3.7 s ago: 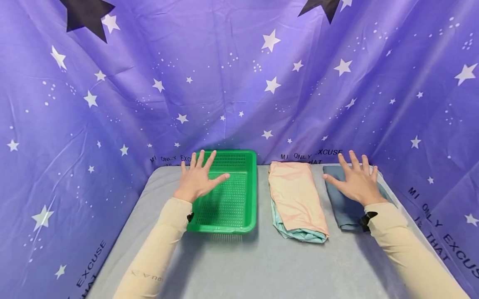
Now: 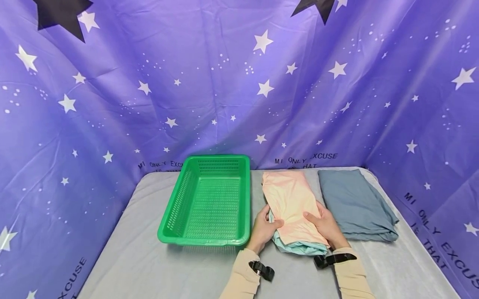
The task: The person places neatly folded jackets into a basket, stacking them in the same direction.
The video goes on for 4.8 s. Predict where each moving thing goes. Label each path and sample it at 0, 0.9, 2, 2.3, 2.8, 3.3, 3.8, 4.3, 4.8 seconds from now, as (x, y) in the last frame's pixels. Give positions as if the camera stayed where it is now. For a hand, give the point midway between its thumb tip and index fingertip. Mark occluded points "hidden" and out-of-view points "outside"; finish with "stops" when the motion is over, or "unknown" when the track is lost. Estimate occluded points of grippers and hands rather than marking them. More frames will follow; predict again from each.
folded pink and mint jacket bundle: (293, 210) (297, 209) (286, 204) (278, 201) (267, 198) (254, 194) (242, 190) (228, 186) (220, 188)
left hand: (284, 212) (286, 202) (272, 193) (265, 191) (255, 186) (242, 182) (229, 178) (216, 175) (210, 175)
right hand: (310, 205) (316, 199) (304, 191) (297, 188) (285, 182) (272, 178) (260, 175) (246, 172) (237, 175)

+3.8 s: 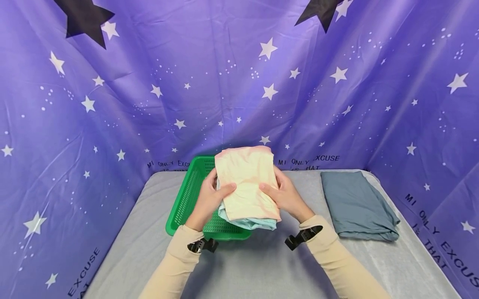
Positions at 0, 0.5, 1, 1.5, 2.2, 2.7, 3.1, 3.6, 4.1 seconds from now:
folded pink and mint jacket bundle: (247, 186) (234, 182) (226, 184) (225, 187) (223, 185) (224, 186) (222, 190) (222, 193) (223, 199)
left hand: (235, 174) (223, 172) (216, 173) (215, 175) (215, 174) (216, 176) (215, 179) (210, 179) (219, 187)
right hand: (264, 173) (251, 169) (242, 173) (240, 176) (239, 175) (240, 175) (241, 177) (240, 183) (240, 190)

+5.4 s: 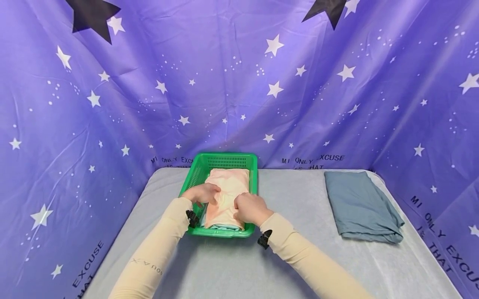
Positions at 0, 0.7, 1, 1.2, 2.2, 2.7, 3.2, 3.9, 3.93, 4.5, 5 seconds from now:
folded blue-gray jacket: (362, 206) (362, 206) (362, 206) (362, 206) (362, 206) (362, 206) (362, 206) (360, 206) (359, 206) (353, 206) (353, 206)
left hand: (222, 197) (216, 198) (216, 197) (214, 190) (266, 189) (314, 207) (334, 213) (343, 212) stops
right hand: (241, 217) (244, 219) (245, 220) (241, 213) (344, 188) (383, 197) (398, 210) (393, 214) (391, 214) (379, 214) (376, 213)

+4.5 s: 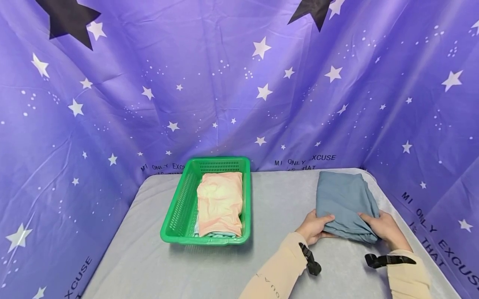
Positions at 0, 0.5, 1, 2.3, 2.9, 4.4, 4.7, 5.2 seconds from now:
folded blue-gray jacket: (347, 206) (346, 206) (346, 205) (309, 185) (262, 176) (219, 191) (219, 194) (221, 197)
left hand: (338, 213) (336, 212) (335, 212) (296, 193) (248, 184) (200, 196) (203, 194) (212, 201)
right hand: (372, 212) (369, 212) (370, 212) (331, 190) (283, 185) (242, 191) (241, 197) (239, 206)

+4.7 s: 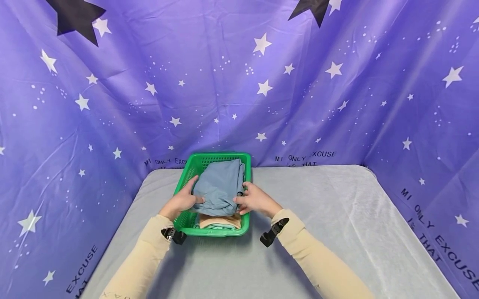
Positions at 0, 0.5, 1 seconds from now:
left hand: (204, 188) (212, 195) (218, 200)
right hand: (241, 192) (238, 200) (234, 210)

